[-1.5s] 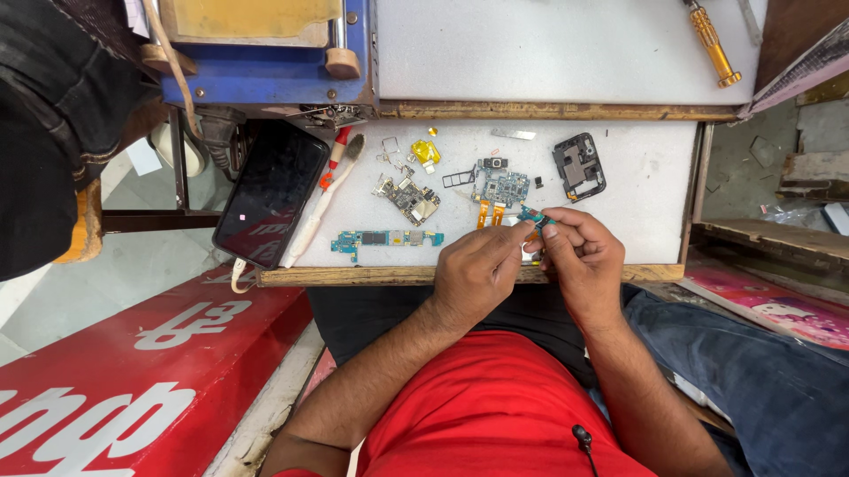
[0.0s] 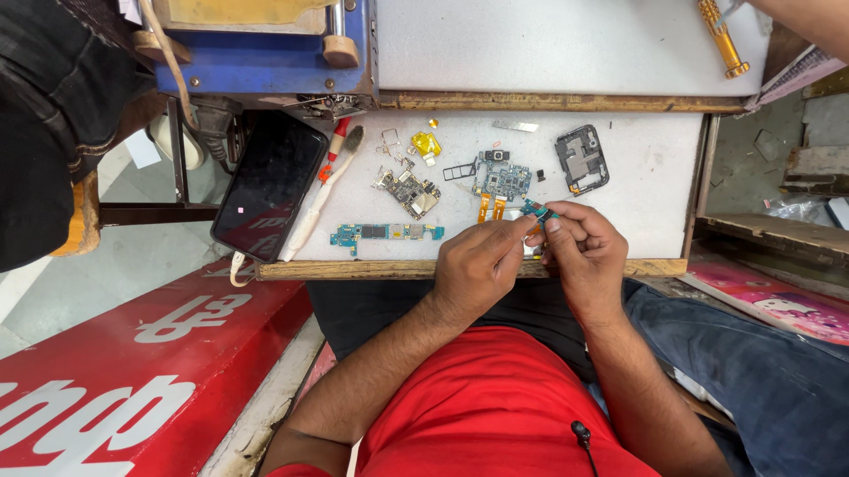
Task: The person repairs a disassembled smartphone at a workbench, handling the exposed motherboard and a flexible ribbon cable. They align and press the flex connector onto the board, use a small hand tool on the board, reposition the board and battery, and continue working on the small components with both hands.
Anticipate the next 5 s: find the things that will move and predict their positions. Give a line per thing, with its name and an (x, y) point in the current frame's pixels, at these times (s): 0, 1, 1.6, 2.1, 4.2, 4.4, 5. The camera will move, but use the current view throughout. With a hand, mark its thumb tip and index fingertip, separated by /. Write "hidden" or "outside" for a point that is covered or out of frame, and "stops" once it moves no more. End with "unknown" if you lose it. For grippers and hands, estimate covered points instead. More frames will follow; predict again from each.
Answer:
long orange ribbon cable: (483, 211) (484, 209) (484, 208) hidden (484, 228) (484, 228) (482, 201)
left hand: (517, 237)/(529, 215) (516, 234)/(528, 214) (516, 235)/(526, 216) (548, 227)/(556, 204) unknown

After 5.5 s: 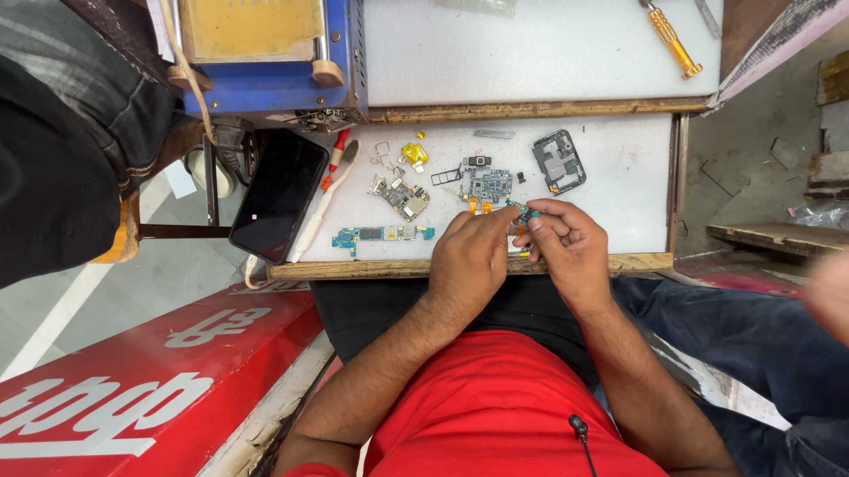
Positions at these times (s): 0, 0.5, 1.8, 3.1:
small teal circuit board: (524, 212) (522, 211) (476, 279) (476, 279)
long orange ribbon cable: (472, 207) (471, 208) (468, 236) (468, 236)
left hand: (503, 231)/(513, 209) (495, 232)/(505, 211) (434, 219)/(433, 200) (424, 225)/(423, 209)
right hand: (534, 223)/(529, 204) (534, 223)/(529, 206) (572, 195)/(582, 187) (568, 210)/(567, 198)

